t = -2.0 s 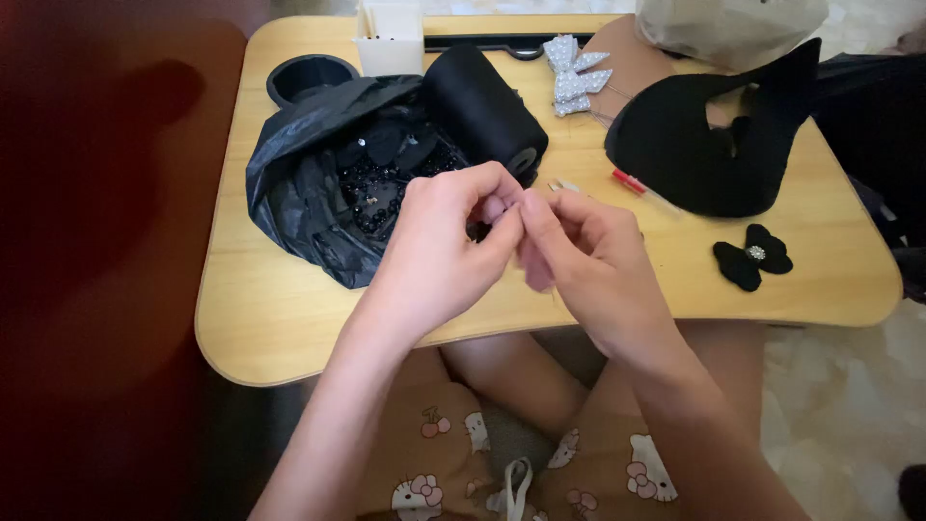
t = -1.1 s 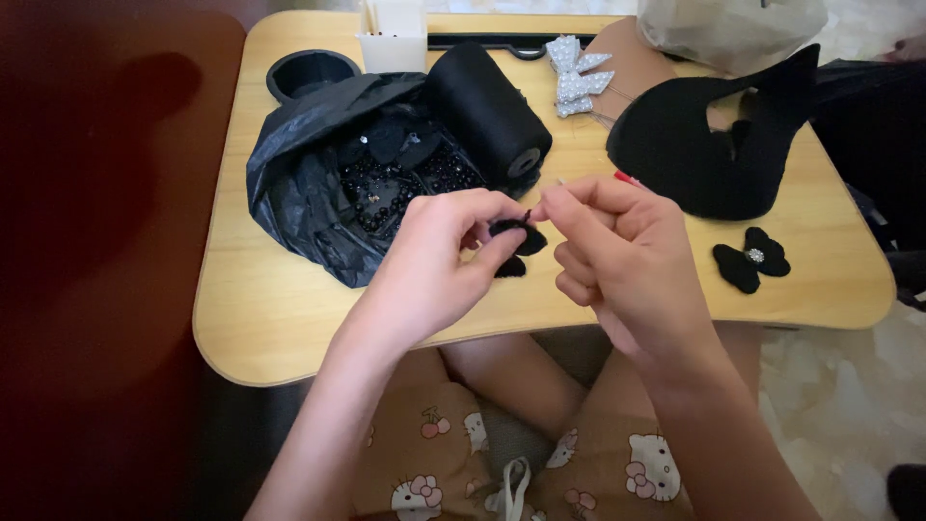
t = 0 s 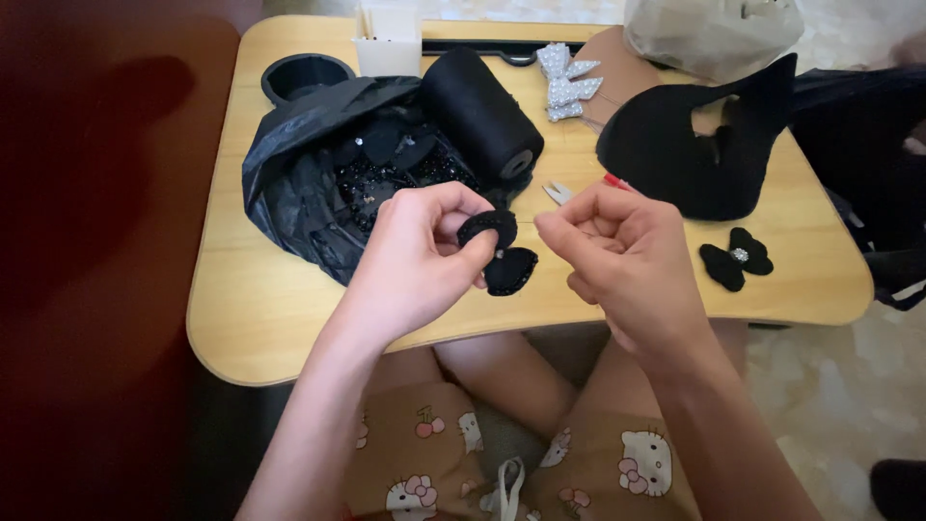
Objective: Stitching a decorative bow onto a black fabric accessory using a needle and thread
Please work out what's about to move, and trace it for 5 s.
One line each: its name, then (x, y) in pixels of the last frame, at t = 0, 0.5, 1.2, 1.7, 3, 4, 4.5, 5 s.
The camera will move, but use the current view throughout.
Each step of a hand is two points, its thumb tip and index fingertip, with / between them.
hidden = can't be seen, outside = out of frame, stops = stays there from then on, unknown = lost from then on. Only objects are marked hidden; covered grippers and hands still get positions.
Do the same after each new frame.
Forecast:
black felt bow with beaded edge: (498, 253) (512, 264) (488, 254) (482, 260) (519, 262) (482, 256) (346, 246) (280, 234)
sewing needle with black thread: (530, 221) (520, 223) (505, 221) (495, 219) (538, 217) (562, 199) (679, 172) (734, 165)
left hand: (483, 243)/(494, 235) (507, 252)/(511, 251) (487, 230)/(487, 231) (475, 233)/(478, 234) (518, 230)/(520, 240) (474, 224)/(478, 225) (334, 215)/(339, 216) (254, 208)/(263, 207)
right hand: (548, 223)/(556, 240) (540, 224)/(574, 246) (545, 229)/(551, 257) (503, 237)/(499, 234) (555, 224)/(576, 243) (574, 205)/(581, 233) (687, 178)/(699, 214) (741, 169)/(732, 198)

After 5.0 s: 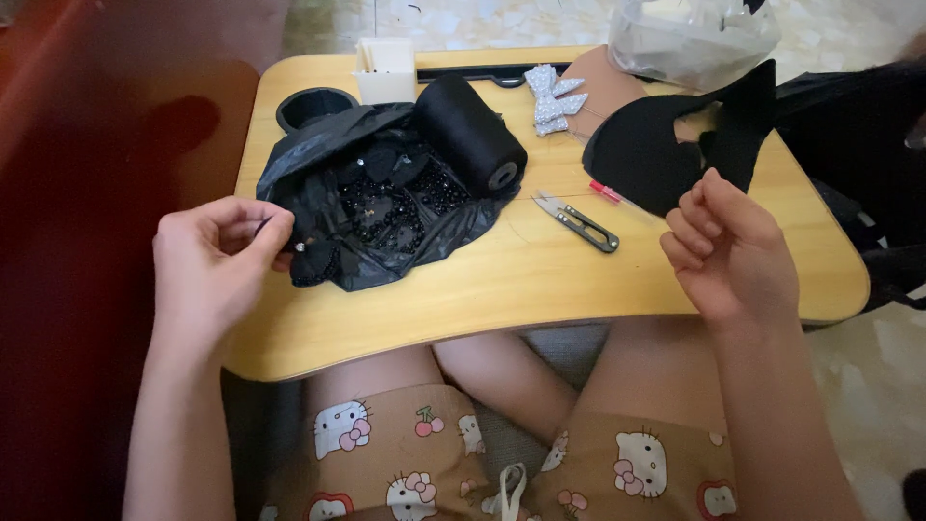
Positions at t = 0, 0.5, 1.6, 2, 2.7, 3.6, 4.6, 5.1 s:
black felt bow with beaded edge: (301, 249) (362, 257) (446, 248) (448, 247) (457, 248) (445, 245) (482, 270) (352, 265)
sewing needle with black thread: (709, 172) (648, 158) (446, 211) (450, 211) (459, 210) (447, 203) (516, 231) (696, 161)
left hand: (279, 226)/(287, 225) (348, 231)/(351, 224) (430, 222)/(435, 215) (435, 224)/(436, 215) (445, 224)/(443, 209) (431, 218)/(432, 204) (475, 255)/(478, 236) (342, 238)/(345, 226)
right hand: (716, 175)/(710, 202) (638, 175)/(651, 188) (461, 231)/(446, 234) (467, 232)/(449, 235) (474, 227)/(467, 238) (469, 225)/(448, 233) (546, 198)/(562, 190) (693, 169)/(691, 174)

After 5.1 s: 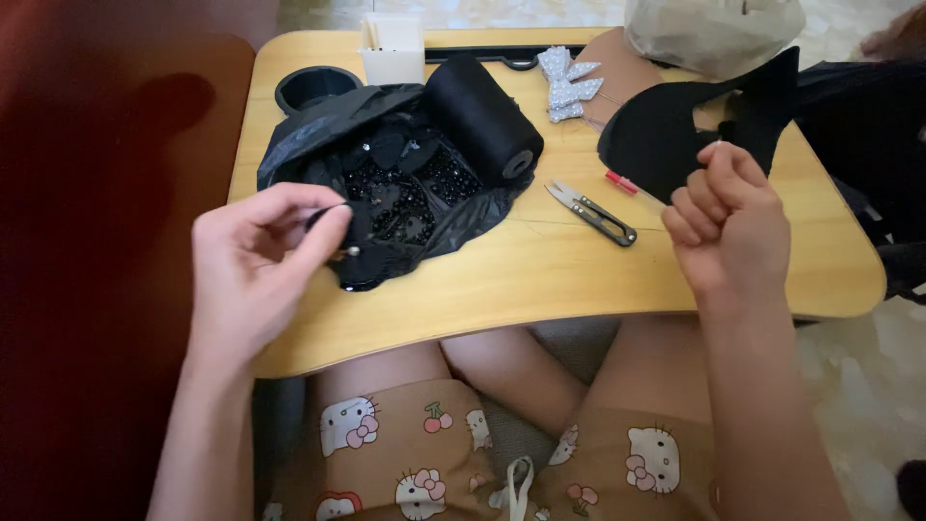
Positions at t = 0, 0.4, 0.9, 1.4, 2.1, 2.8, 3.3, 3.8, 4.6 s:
black felt bow with beaded edge: (353, 250) (380, 252) (471, 264) (472, 232) stops
sewing needle with black thread: (718, 143) (667, 154) (500, 216) (514, 219) (514, 218) (518, 204) (516, 206) stops
left hand: (342, 221)/(346, 208) (372, 222)/(378, 205) (480, 238)/(493, 226) (485, 218)/(488, 229) (489, 211)/(492, 222) (489, 214)/(497, 223) (490, 214)/(501, 222) (492, 224)/(502, 228) (494, 221)/(500, 236)
right hand: (713, 152)/(712, 157) (697, 151)/(674, 154) (515, 224)/(508, 248) (526, 221)/(523, 233) (526, 227)/(526, 240) (537, 208)/(531, 207) (533, 212)/(525, 211) (527, 217)/(523, 213) (525, 224)/(515, 206)

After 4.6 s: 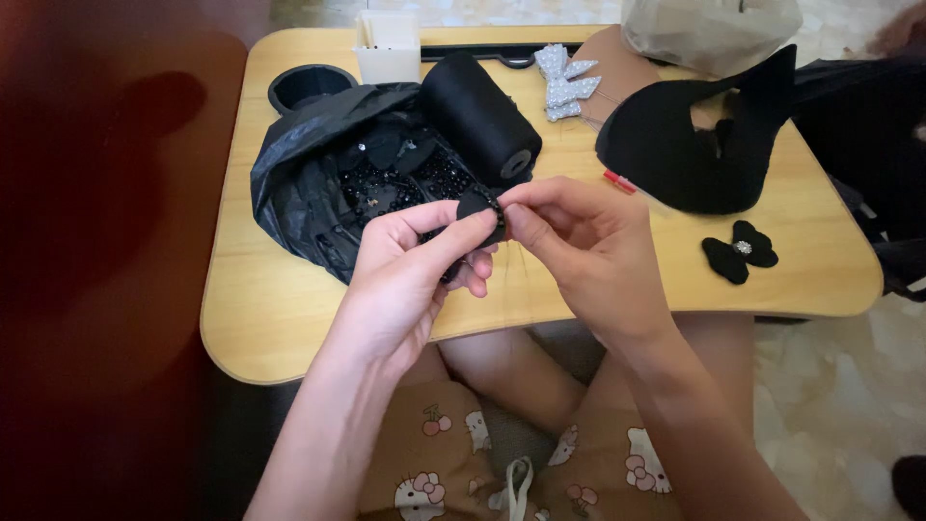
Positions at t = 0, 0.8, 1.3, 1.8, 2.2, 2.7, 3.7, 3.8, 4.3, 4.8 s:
black felt bow with beaded edge: (469, 232) (460, 235) (322, 228) (310, 241) (354, 250) (441, 261) stops
sewing needle with black thread: (499, 204) (486, 197) (738, 118) (726, 132) (658, 152) (482, 228) (481, 238) stops
left hand: (484, 220)/(490, 236) (483, 235)/(486, 250) (354, 228)/(350, 239) (315, 227)/(337, 217) (355, 220)/(376, 219) (455, 253)/(463, 265) (454, 256)/(471, 260) (453, 254)/(465, 262) (453, 256)/(455, 266) (459, 260)/(463, 268)
right hand: (516, 223)/(505, 204) (542, 195)/(532, 176) (747, 122)/(727, 124) (738, 132)/(710, 152) (671, 154)/(663, 169) (504, 218)/(498, 224) (497, 235)/(494, 238) (499, 235)/(495, 238) (498, 238)/(495, 242) (497, 244)/(497, 247)

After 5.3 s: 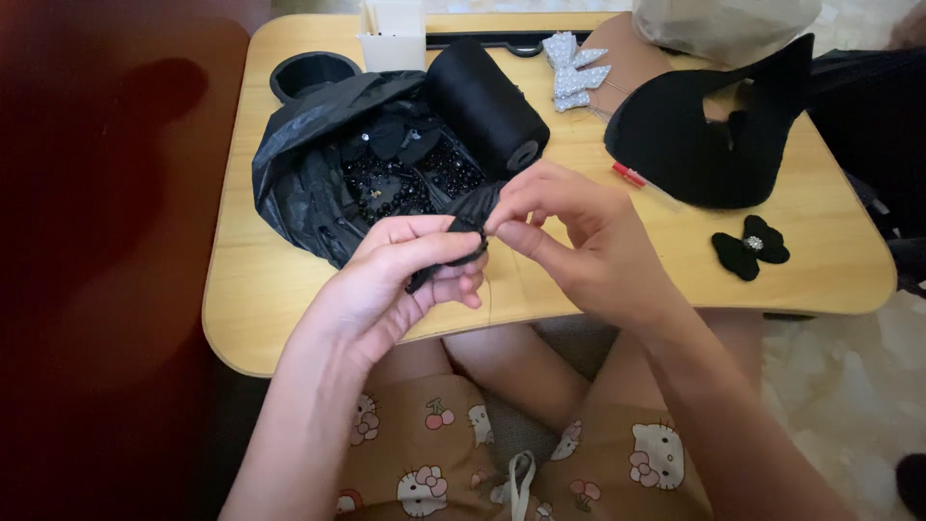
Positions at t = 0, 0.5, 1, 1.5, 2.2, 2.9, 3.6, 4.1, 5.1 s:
black felt bow with beaded edge: (449, 250) (442, 242) (341, 214) (366, 218) (489, 250) (485, 251) (508, 257) (517, 270) (388, 289)
sewing needle with black thread: (485, 232) (467, 241) (663, 186) (565, 187) (506, 210) (530, 175) (596, 175) (615, 196) (585, 202)
left hand: (465, 241)/(470, 252) (461, 222)/(464, 239) (338, 181)/(340, 175) (370, 183)/(365, 174) (495, 223)/(492, 213) (473, 221)/(472, 225) (500, 221)/(498, 227) (517, 239)/(514, 236) (348, 240)/(353, 233)
right hand: (502, 237)/(494, 230) (481, 250)/(475, 233) (677, 185)/(672, 193) (581, 205)/(567, 199) (511, 224)/(507, 235) (565, 178)/(542, 192) (601, 164)/(601, 168) (624, 188)/(622, 189) (624, 196)/(585, 186)

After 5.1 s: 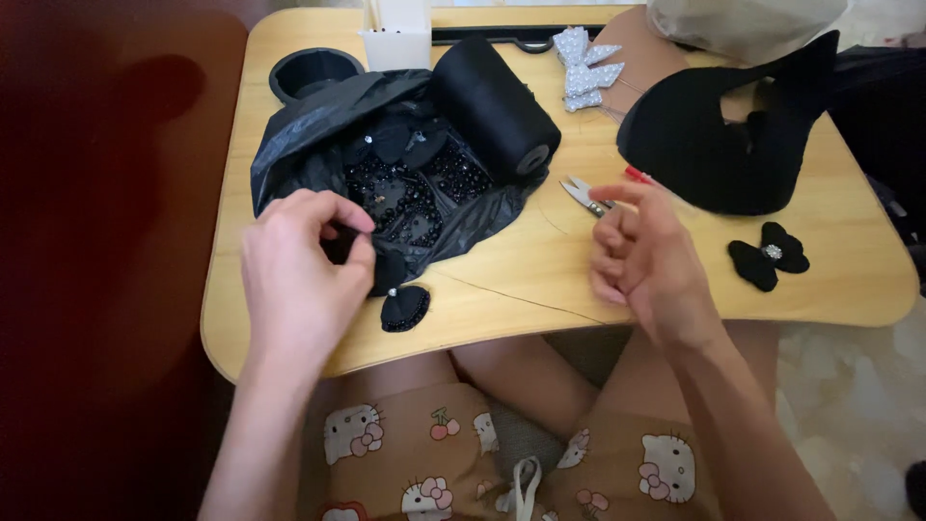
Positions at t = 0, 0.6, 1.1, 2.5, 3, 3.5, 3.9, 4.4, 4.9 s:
sewing needle with black thread: (598, 205) (587, 221) (568, 226) (422, 223) (428, 227) (310, 190) (385, 159) (405, 193) (434, 218)
black plastic bag of beads: (376, 171) (376, 171) (384, 171) (381, 179) (366, 169) (363, 155) (359, 176) (358, 177) (368, 172)
left hand: (353, 246)/(359, 239) (360, 246)/(360, 238) (346, 180)/(253, 176) (339, 214)/(315, 168) (330, 234)/(310, 185) (330, 241)/(293, 172) (333, 240)/(300, 176) (367, 243)/(317, 188) (372, 213)/(367, 206)
right hand: (638, 199)/(597, 189) (606, 214)/(589, 231) (581, 227)/(571, 232) (448, 232)/(436, 224) (447, 226)/(440, 238) (332, 191)/(321, 194) (409, 162)/(401, 169) (423, 179)/(411, 189) (455, 231)/(448, 234)

